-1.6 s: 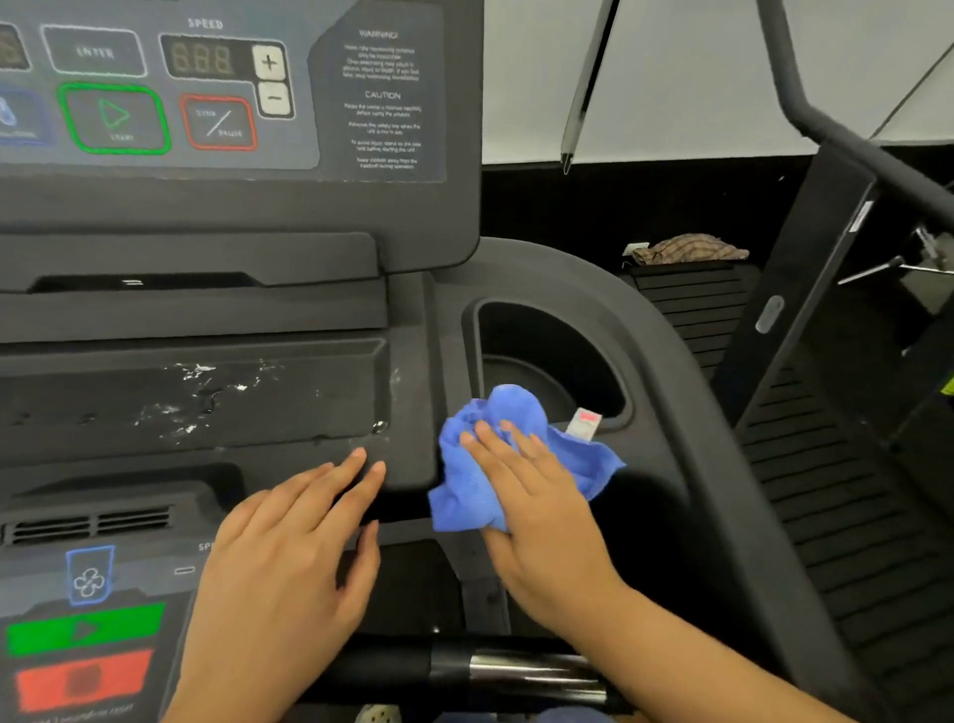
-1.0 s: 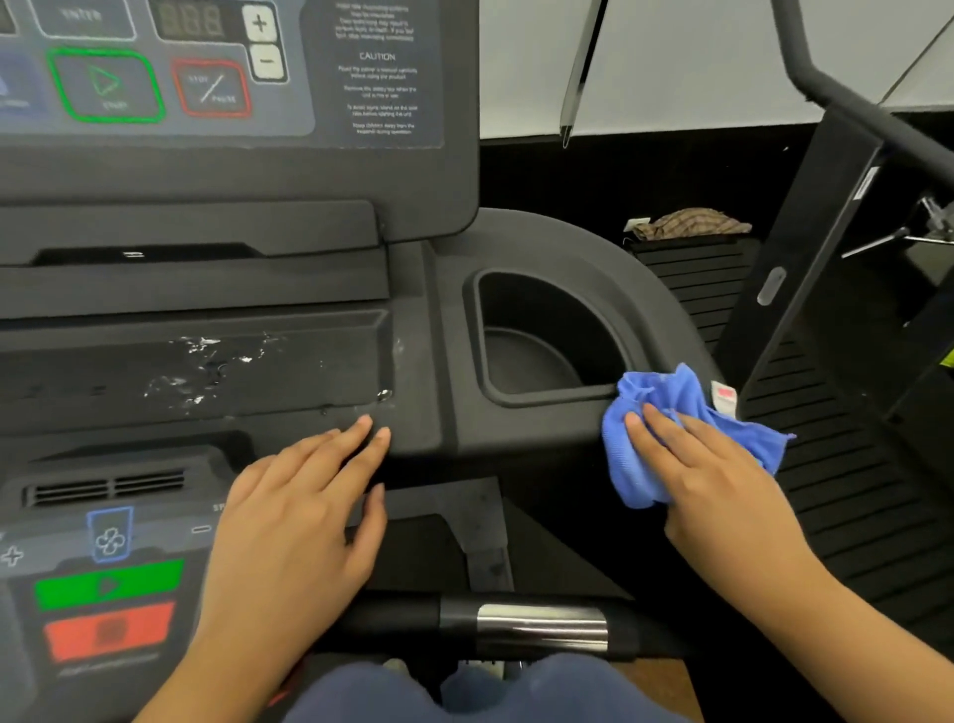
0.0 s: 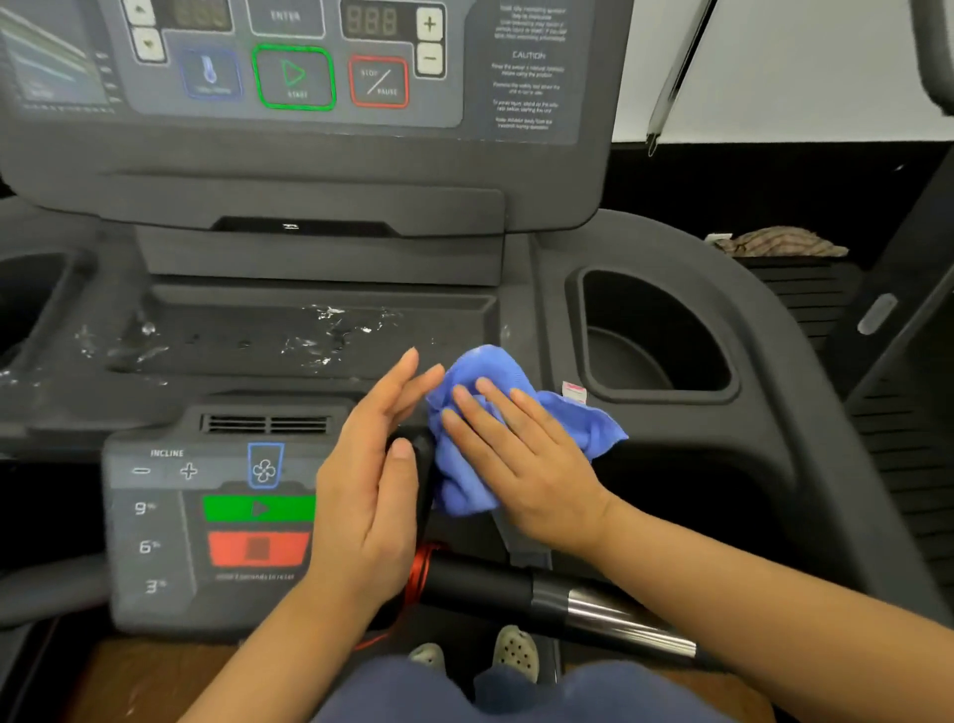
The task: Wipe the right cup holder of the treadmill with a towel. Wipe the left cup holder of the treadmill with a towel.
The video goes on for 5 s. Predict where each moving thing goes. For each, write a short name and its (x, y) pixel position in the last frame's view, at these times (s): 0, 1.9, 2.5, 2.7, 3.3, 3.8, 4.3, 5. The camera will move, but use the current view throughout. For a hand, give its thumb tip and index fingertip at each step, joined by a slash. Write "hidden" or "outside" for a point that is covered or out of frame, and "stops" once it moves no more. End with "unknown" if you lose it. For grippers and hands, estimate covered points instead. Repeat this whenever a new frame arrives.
blue microfiber towel: (502, 425) (512, 279) (497, 365) (505, 396) (409, 345) (504, 410) (607, 355) (649, 360)
left hand: (399, 437)/(412, 355) (461, 450)/(442, 382) (451, 449)/(428, 370) (448, 453)/(432, 362) (450, 452)/(430, 360) (453, 447)/(444, 371) (658, 411)/(635, 325) (650, 338)/(663, 304)
right hand: (488, 456)/(451, 405) (503, 252)/(523, 249) (465, 376)/(464, 351) (499, 429)/(471, 376) (395, 362)/(369, 305) (530, 443)/(467, 389) (579, 426)/(566, 346) (766, 409)/(757, 340)

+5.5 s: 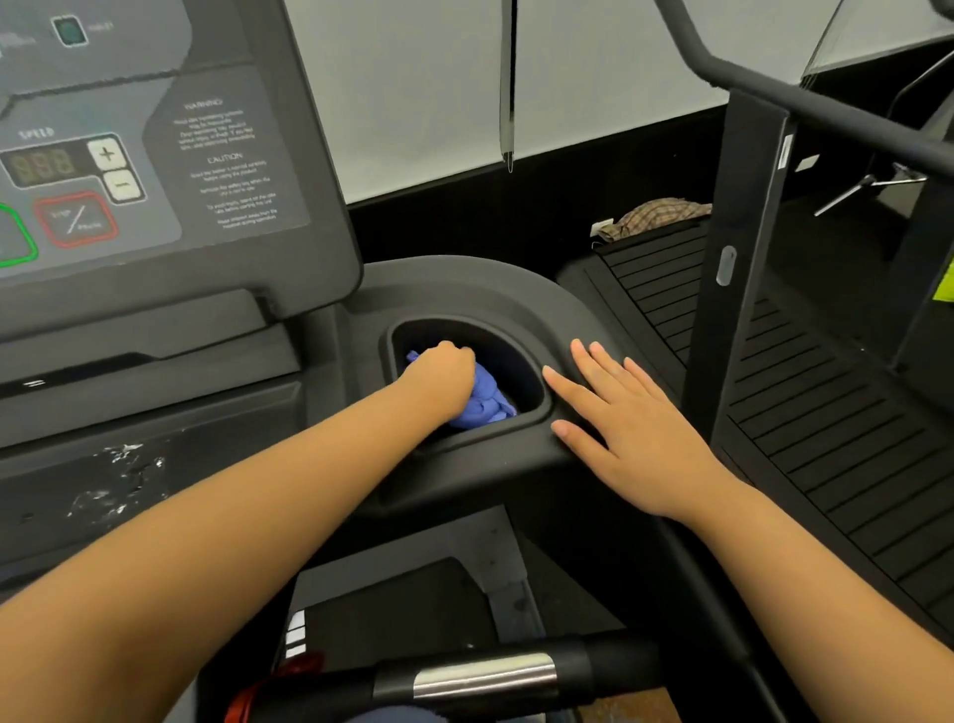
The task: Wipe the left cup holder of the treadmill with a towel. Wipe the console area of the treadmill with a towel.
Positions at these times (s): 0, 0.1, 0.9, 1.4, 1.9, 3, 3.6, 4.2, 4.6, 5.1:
blue microfiber towel: (474, 395) (474, 395) (547, 305) (552, 441) (352, 484) (157, 489) (29, 537) (193, 546) (13, 541) outside
left hand: (457, 383)/(455, 361) (458, 389)/(459, 360) (523, 297)/(518, 292) (527, 444)/(549, 446) (321, 502)/(382, 484) outside outside outside outside outside
right hand: (561, 420)/(546, 359) (562, 420)/(545, 362) (581, 400)/(562, 371) (553, 396)/(533, 346) (299, 525)/(342, 406) (113, 502)/(95, 459) outside (179, 541)/(114, 534) outside outside

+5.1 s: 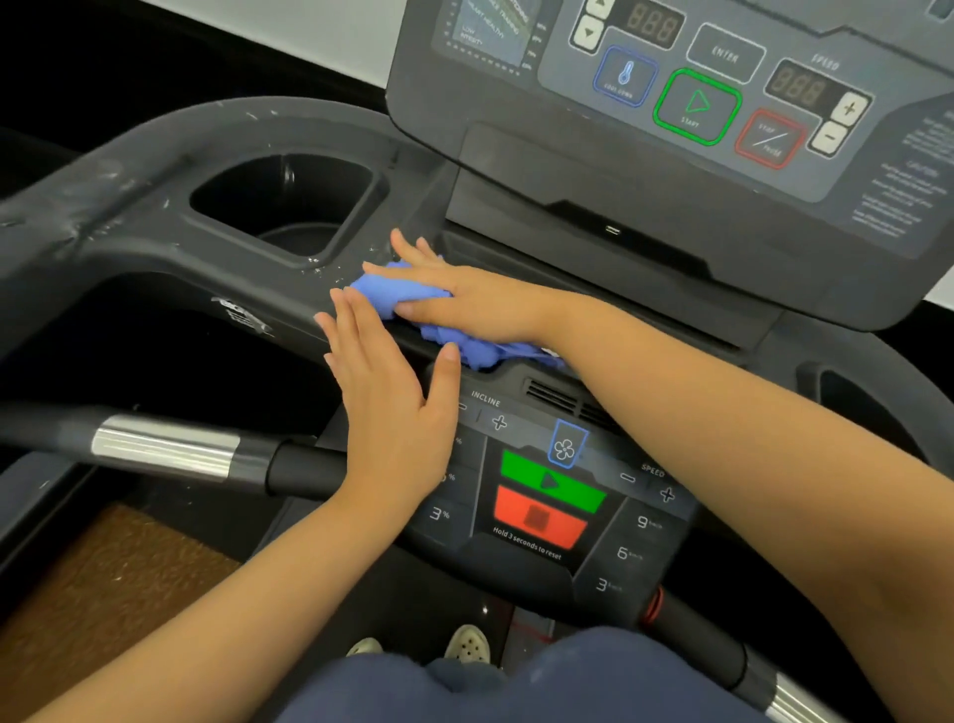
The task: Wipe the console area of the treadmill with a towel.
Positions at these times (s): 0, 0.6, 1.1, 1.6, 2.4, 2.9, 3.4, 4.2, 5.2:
blue microfiber towel: (432, 313) (680, 419) (454, 337) (330, 289) (295, 296) (288, 294) (378, 280) (436, 270) (427, 229)
left hand: (449, 346)/(346, 286) (401, 403)/(378, 389) (387, 432)/(361, 465) (344, 430)/(282, 453) (340, 432)/(324, 474) (329, 432)/(313, 462) (340, 398)/(336, 426) (422, 268)/(456, 250) (449, 235)/(428, 219)
right hand: (405, 312)/(375, 268) (643, 394)/(603, 361) (423, 348)/(374, 330) (330, 310)/(292, 281) (330, 340)/(256, 314) (246, 352)/(227, 336) (378, 332)/(345, 265) (470, 343)/(501, 314) (469, 340)/(491, 329)

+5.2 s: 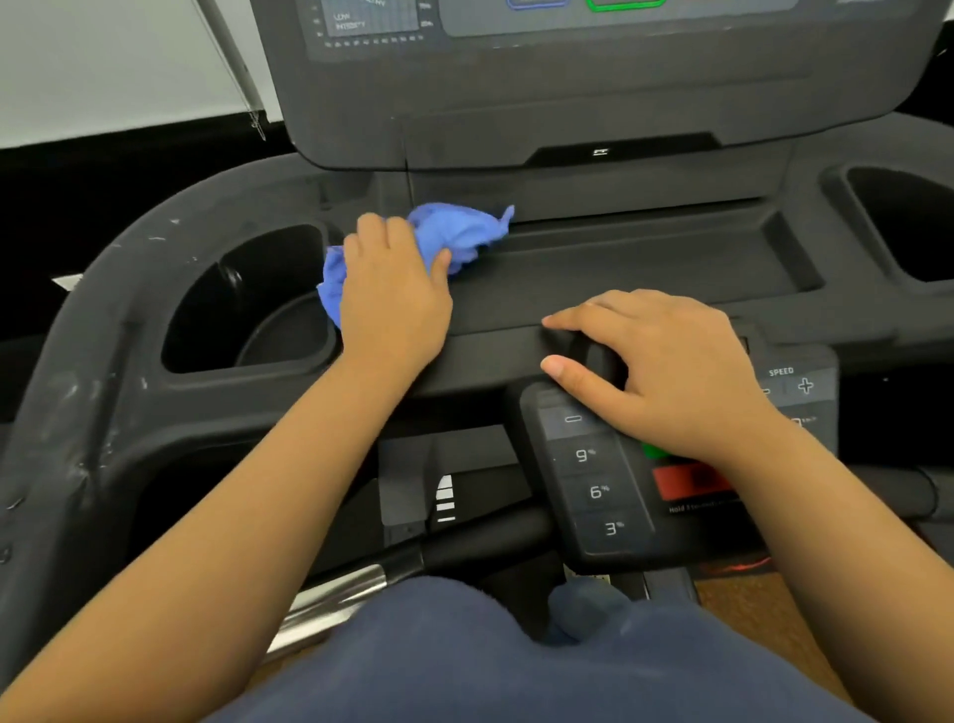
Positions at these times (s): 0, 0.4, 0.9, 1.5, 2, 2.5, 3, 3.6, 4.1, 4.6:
blue microfiber towel: (410, 253) (471, 295) (490, 308) (497, 315) (496, 305) (556, 279) (649, 253) (473, 324) (508, 268) (469, 290)
left hand: (437, 248)/(403, 242) (474, 304)/(475, 292) (497, 323)/(491, 302) (493, 323)/(490, 312) (501, 319)/(482, 306) (563, 291)/(585, 275) (626, 248)/(635, 266) (465, 329)/(478, 327) (501, 258)/(535, 256) (450, 291)/(468, 299)
right hand: (550, 354)/(546, 323) (552, 355)/(548, 328) (564, 353)/(572, 351) (567, 356)/(567, 353) (566, 362)/(566, 353) stops

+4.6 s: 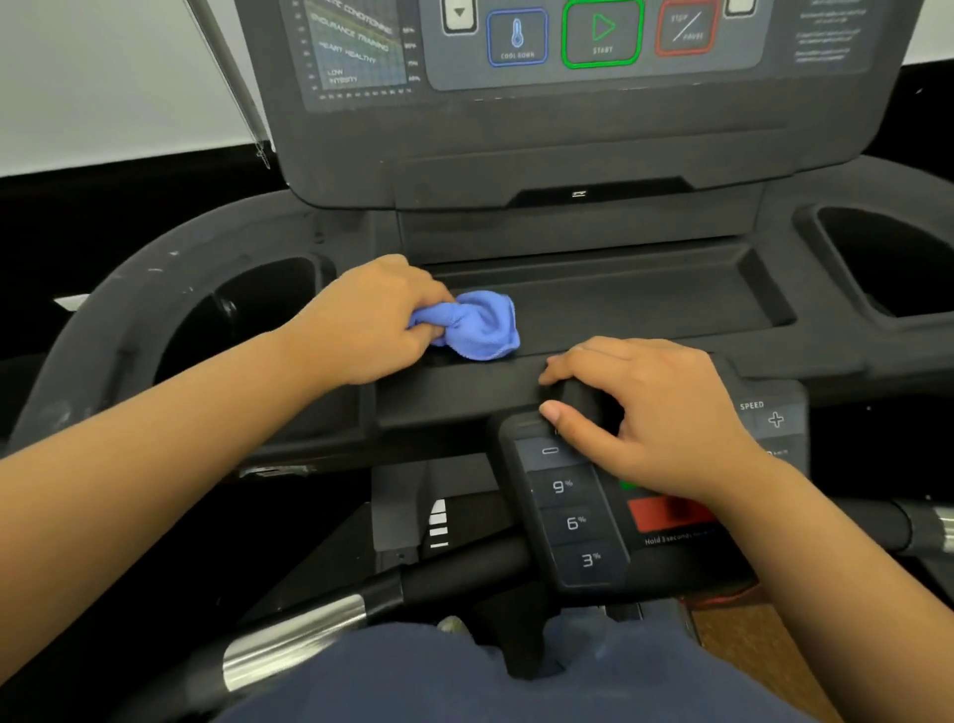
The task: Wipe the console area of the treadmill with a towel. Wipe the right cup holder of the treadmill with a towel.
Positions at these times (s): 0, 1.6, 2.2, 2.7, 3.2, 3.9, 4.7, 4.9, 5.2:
blue microfiber towel: (455, 322) (321, 252) (377, 377) (283, 248) (287, 224) (319, 376) (352, 326) (305, 289) (163, 215)
left hand: (436, 323)/(454, 331) (373, 222)/(360, 230) (426, 394)/(379, 323) (365, 214)/(354, 182) (376, 203)/(369, 200) (390, 409)/(382, 335) (250, 602)/(279, 604) (244, 596)/(255, 659) (243, 599)/(243, 662)
right hand: (547, 401)/(543, 386) (544, 395)/(540, 388) (549, 397)/(541, 385) (547, 397)/(544, 385) (540, 398)/(535, 386) (320, 414)/(319, 355) (323, 357)/(330, 313) (280, 305)/(304, 285) (163, 243)/(154, 202)

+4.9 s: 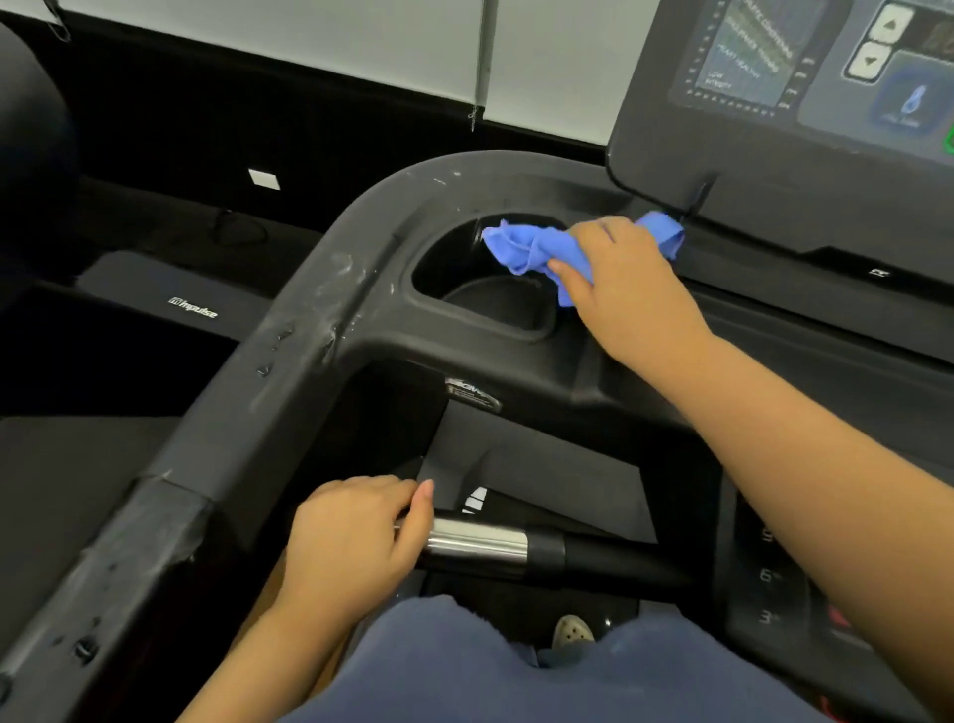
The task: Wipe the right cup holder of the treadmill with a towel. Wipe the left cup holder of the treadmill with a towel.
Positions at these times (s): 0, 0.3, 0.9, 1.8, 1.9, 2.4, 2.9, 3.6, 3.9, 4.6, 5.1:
blue microfiber towel: (578, 250) (490, 139) (510, 204) (520, 200) (539, 202) (378, 216) (498, 198) (388, 220) (535, 198) (552, 177) (557, 211)
left hand: (424, 481)/(406, 538) (422, 483)/(401, 535) (419, 489)/(402, 531) (415, 484)/(406, 530) (413, 484)/(400, 533) (415, 484)/(399, 527) (414, 487)/(398, 526) (411, 478)/(398, 532) (411, 478)/(404, 529) (585, 201)/(591, 171) (600, 249)/(624, 192)
right hand: (558, 255)/(571, 246) (483, 162)/(483, 126) (546, 236)/(473, 202) (528, 246)/(539, 197) (538, 260)/(561, 199) (378, 244)/(360, 208) (500, 264)/(508, 192) (400, 265)/(369, 202) (519, 268)/(553, 200) (578, 262)/(611, 205) (605, 356)/(624, 285)

